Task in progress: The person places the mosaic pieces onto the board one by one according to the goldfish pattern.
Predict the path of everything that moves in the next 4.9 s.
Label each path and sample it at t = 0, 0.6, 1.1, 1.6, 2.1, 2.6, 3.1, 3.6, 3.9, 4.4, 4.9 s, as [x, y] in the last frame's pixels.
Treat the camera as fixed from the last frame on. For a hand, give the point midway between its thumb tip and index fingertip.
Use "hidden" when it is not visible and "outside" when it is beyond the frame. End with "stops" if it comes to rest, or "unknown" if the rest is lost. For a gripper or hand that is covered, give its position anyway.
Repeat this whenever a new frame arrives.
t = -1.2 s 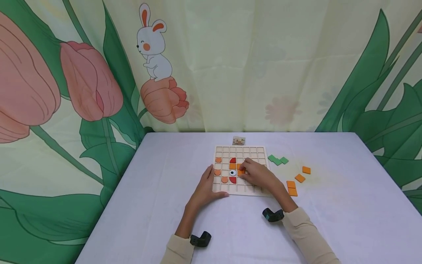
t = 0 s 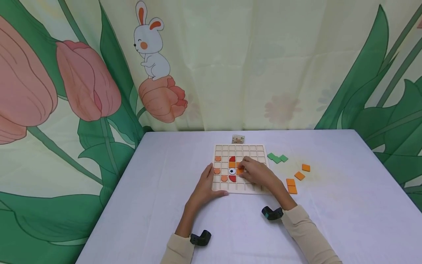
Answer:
orange square tile: [306, 168] [306, 168] [306, 168] [306, 168] [306, 168] [305, 167] [301, 166] [285, 165] [274, 167] [259, 170] [244, 178]
right hand: [241, 173] [260, 165] [288, 163] [308, 169] [311, 171] [308, 170] [304, 168] [288, 168] [277, 168] [261, 172] [246, 180]

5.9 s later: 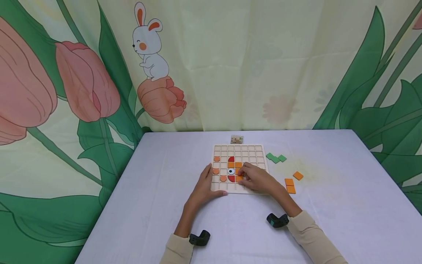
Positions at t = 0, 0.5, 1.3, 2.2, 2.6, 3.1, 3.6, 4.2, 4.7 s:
orange square tile: [298, 176] [298, 176] hidden [293, 174] [283, 170] [261, 166] [249, 166] [246, 165] [246, 165]
right hand: [241, 181] [251, 176] [292, 175] [294, 175] [284, 172] [263, 168] [249, 168] stops

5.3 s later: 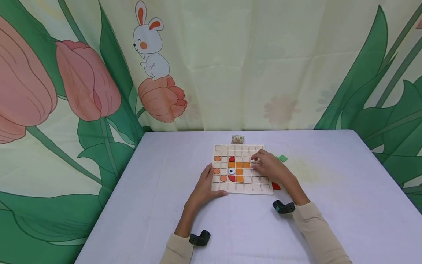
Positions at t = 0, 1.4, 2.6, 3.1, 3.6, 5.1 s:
orange square tile: hidden [290, 183] [289, 178] [277, 174] [260, 174] [247, 172]
right hand: [254, 164] [293, 184] [291, 181] [280, 177] [262, 176] [249, 174]

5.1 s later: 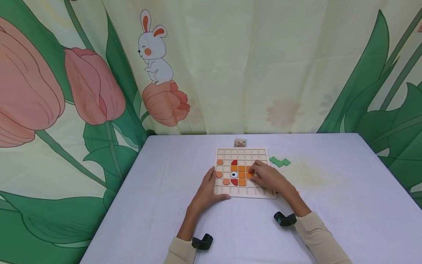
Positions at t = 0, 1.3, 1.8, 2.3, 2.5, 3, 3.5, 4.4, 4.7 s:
orange square tile: [294, 195] [294, 195] [294, 192] [293, 190] [293, 189] [289, 185] [273, 182] [251, 183] [250, 183]
right hand: [252, 178] [289, 189] [297, 195] [295, 193] [296, 192] [293, 188] [276, 184] [253, 185] [251, 186]

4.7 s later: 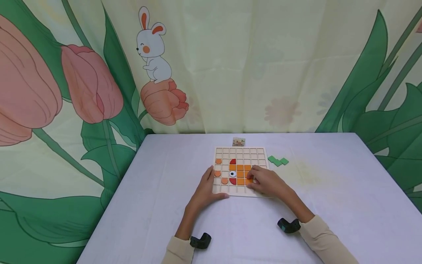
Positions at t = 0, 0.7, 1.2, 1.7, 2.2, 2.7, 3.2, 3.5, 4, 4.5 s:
green square tile: [272, 159] [272, 159] [272, 159] [272, 159] [273, 158] [272, 157] [259, 156] [254, 155] stops
right hand: [250, 185] [250, 185] [261, 173] [277, 160] [277, 159] [276, 159] [262, 156] [257, 155] stops

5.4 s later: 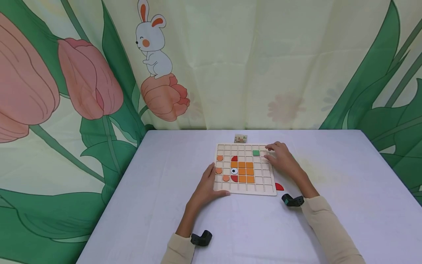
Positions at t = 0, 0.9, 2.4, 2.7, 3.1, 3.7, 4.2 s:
green square tile: hidden [290, 158] [277, 157] [266, 157] [258, 158] stops
right hand: [268, 152] [290, 161] [279, 158] [268, 159] [259, 160] stops

